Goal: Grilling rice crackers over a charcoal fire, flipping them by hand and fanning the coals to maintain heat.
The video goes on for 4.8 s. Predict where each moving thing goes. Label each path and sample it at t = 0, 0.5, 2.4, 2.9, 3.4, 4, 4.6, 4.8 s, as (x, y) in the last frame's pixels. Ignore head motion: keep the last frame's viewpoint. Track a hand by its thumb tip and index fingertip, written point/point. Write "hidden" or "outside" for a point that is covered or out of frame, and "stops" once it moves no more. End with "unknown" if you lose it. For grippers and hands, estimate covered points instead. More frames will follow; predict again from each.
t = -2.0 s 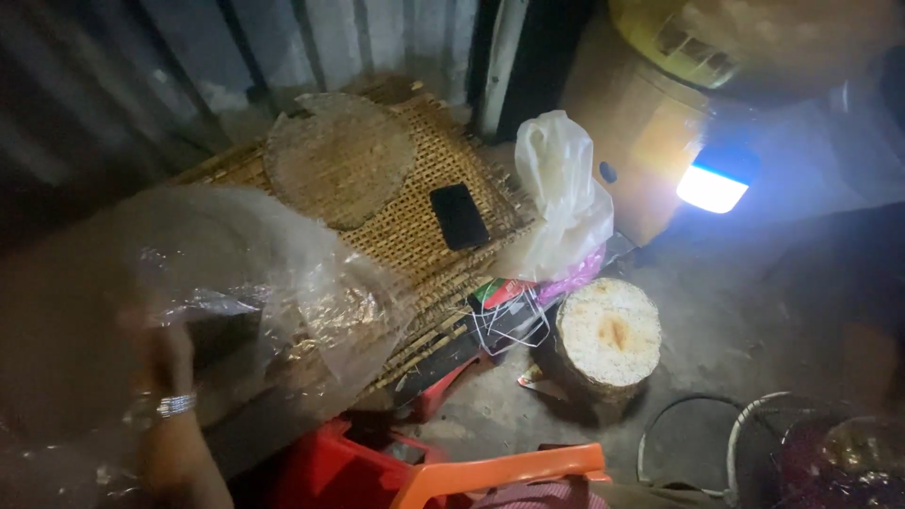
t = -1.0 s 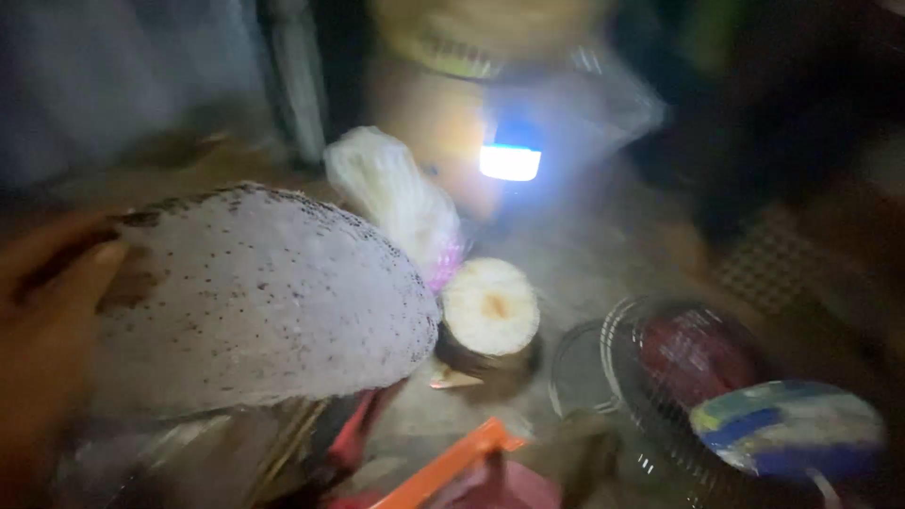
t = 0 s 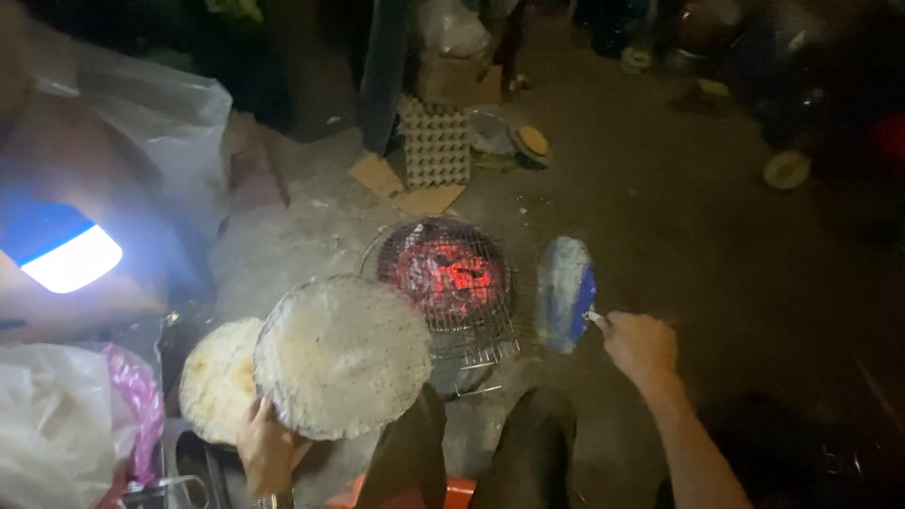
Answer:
sesame rice cracker: (344, 356) (317, 352) hidden (322, 352) (295, 356) (412, 297) (424, 292) (424, 292)
blue patterned hand fan: (566, 294) (559, 283) outside hidden hidden hidden hidden hidden
wire grill rack with handle: (461, 297) (461, 297) (461, 297) (461, 297) (461, 297) (453, 279) (457, 296) (453, 293)
left hand: (285, 419)/(267, 396) (255, 410)/(250, 402) unknown
right hand: (592, 321)/(609, 342) (563, 305)/(577, 315) (902, 469)/(893, 458) (734, 426)/(718, 405) (491, 369)/(481, 377) (500, 343)/(501, 337) (492, 379)/(486, 376) (490, 378)/(483, 373)

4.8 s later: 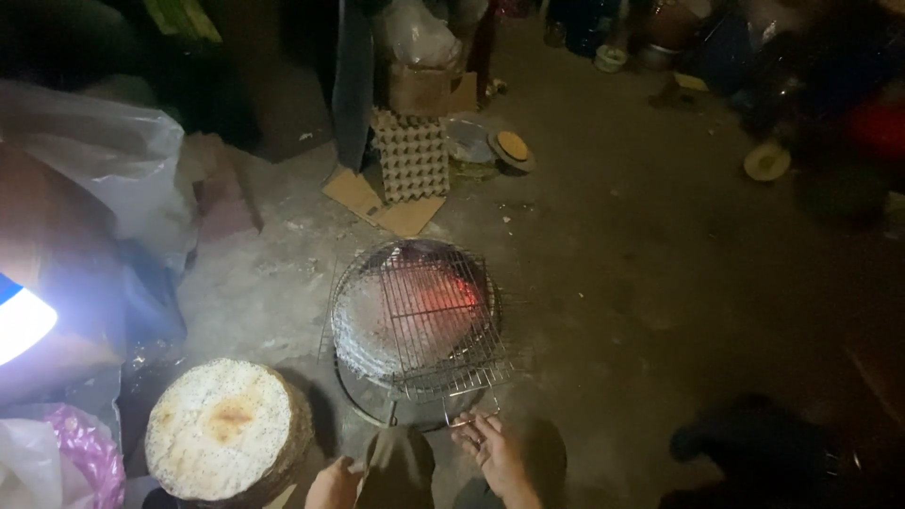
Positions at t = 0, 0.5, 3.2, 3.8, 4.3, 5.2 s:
left hand: (361, 472)/(354, 463) (368, 468)/(358, 450) outside outside (458, 500)/outside (386, 415)/(376, 383)
right hand: (478, 417)/(470, 411) (472, 421)/(463, 425) (447, 481)/(453, 474) (471, 485)/(471, 481) (465, 462)/(479, 437) (481, 439)/(464, 416)

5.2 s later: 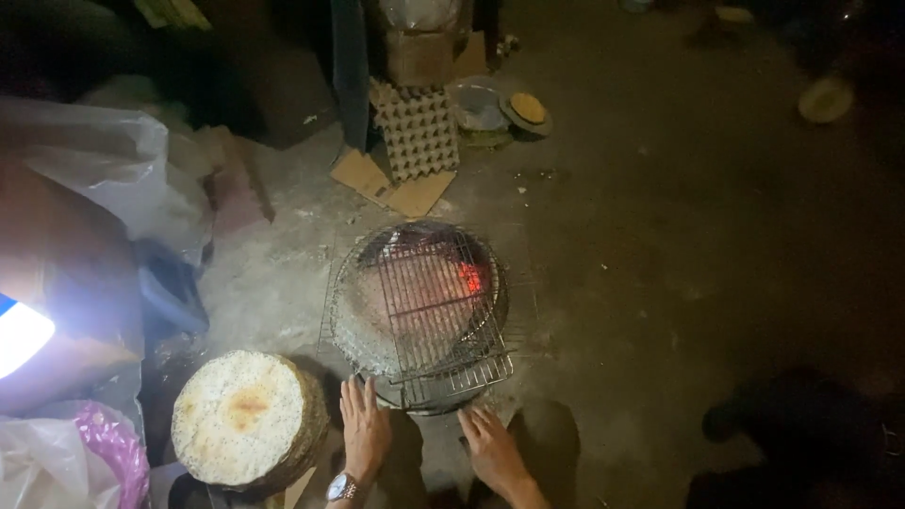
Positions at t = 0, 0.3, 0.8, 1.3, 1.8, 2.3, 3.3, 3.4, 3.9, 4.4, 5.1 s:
sesame rice cracker: (406, 311) (406, 311) (406, 311) (406, 311) (406, 311) (406, 311) (406, 311) (406, 311) (406, 311) (402, 312) (379, 356)
wire grill rack with handle: (438, 314) (438, 314) (438, 314) (438, 314) (438, 314) (438, 314) (438, 314) (438, 314) (438, 314) (429, 301) (414, 276)
left hand: (381, 410)/(369, 378) (397, 406)/(381, 376) (401, 405)/(378, 375) (401, 394)/(379, 357) (401, 389)/(381, 351) (403, 390)/(381, 350) (400, 391)/(382, 351) (402, 391)/(384, 353) (405, 387)/(382, 350) (428, 371)/(420, 333) (385, 400)/(398, 360)
right hand: (478, 433)/(460, 410) (466, 433)/(461, 410) (467, 430)/(458, 409) (467, 434)/(459, 411) (470, 434)/(461, 413) (467, 432)/(460, 413) (468, 431)/(462, 413) (467, 432)/(462, 413) (469, 426)/(464, 408) (450, 409)/(455, 373) (466, 304)/(470, 273)

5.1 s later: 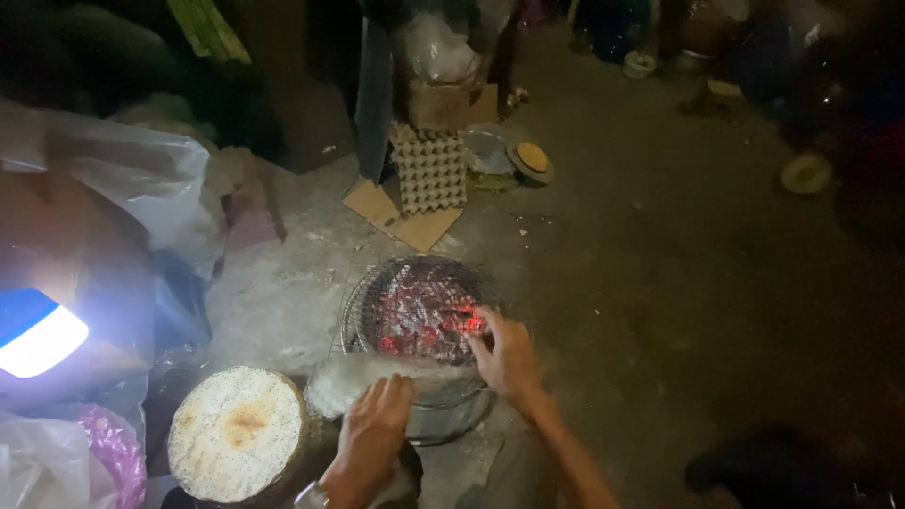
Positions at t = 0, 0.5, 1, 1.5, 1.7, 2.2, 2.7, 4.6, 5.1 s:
sesame rice cracker: (385, 382) (426, 336) (431, 345) (434, 347) (434, 347) (434, 347) (434, 347) (423, 335) (423, 336)
wire grill rack with handle: (421, 308) (425, 273) (440, 343) (444, 349) (443, 348) (444, 348) (443, 348) (439, 324) (450, 344)
left hand: (390, 423)/(406, 386) (398, 393)/(403, 367) (417, 421)/(413, 419) (393, 421)/(397, 409) (374, 421)/(380, 408) (397, 407)/(388, 367) (401, 407)/(391, 362) (384, 355)/(381, 350) (361, 367)/(368, 380)
right hand: (470, 339)/(476, 312) (475, 302)/(482, 270) (455, 455)/(452, 414) (459, 460)/(458, 419) (461, 455)/(458, 417) (458, 451)/(457, 417) (460, 455)/(454, 420) (479, 423)/(476, 381) (480, 450)/(474, 417)

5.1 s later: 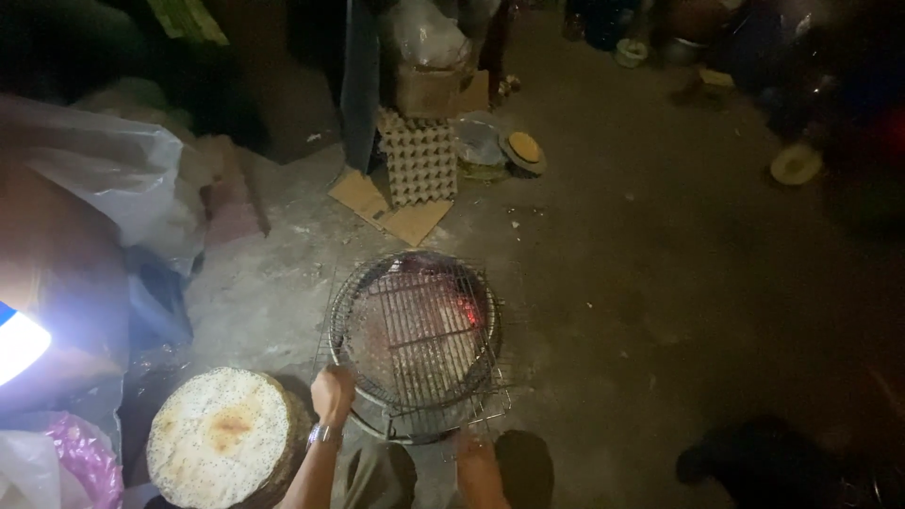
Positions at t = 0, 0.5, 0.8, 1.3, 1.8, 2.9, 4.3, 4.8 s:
sesame rice cracker: (409, 339) (413, 333) (413, 333) (413, 333) (413, 333) (413, 333) (413, 333) (433, 314)
wire grill rack with handle: (437, 346) (437, 341) (434, 344) (435, 346) (441, 342) (442, 342) (440, 345) (440, 300)
left hand: (342, 375)/(350, 388) (317, 444)/(322, 460) (322, 441)/(322, 461) (311, 446)/(316, 462) (319, 446)/(323, 458) (370, 405)/(383, 369) (378, 390)/(390, 361) (417, 341)/(418, 335)
right hand: (468, 458)/(462, 423) (464, 459)/(465, 412) (462, 455)/(461, 414) (460, 456)/(462, 415) (457, 457)/(467, 413) (471, 445)/(467, 421) (471, 456)/(472, 421) (494, 342)/(509, 309)

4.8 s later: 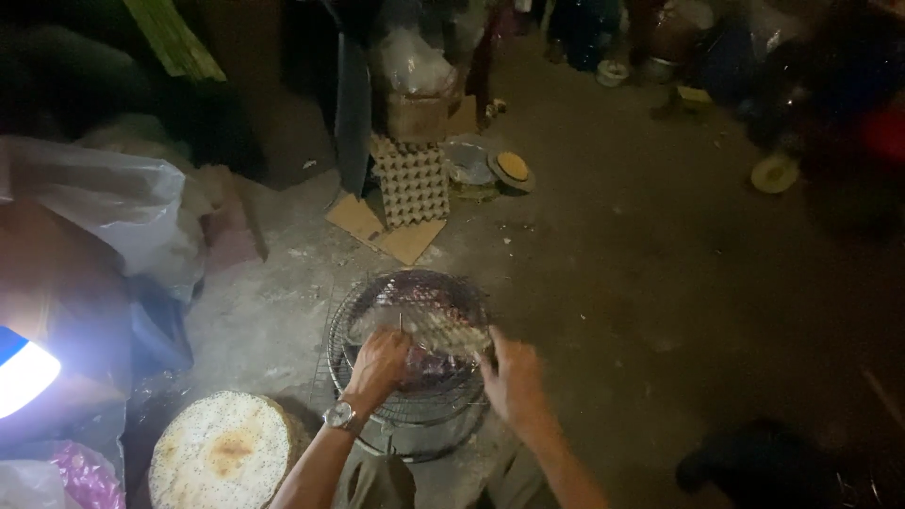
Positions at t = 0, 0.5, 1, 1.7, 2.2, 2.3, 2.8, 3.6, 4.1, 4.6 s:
sesame rice cracker: (420, 332) (413, 345) (406, 353) stops
wire grill rack with handle: (424, 318) (441, 255) (426, 341) (432, 354) (434, 358) stops
left hand: (405, 360)/(405, 353) (370, 379)/(373, 380) (412, 413)/(413, 413) (390, 443)/(394, 435) (375, 432)/(374, 413) (373, 433)/(373, 407) (372, 433)/(373, 390) (372, 424)/(376, 383) (382, 424)/(376, 384) (388, 425)/(379, 383)
right hand: (477, 357)/(490, 324) (491, 238)/(506, 215) (452, 430)/(456, 396) (457, 465)/(457, 429) (460, 461)/(457, 429) (463, 459)/(457, 431) (458, 466)/(454, 432) stops

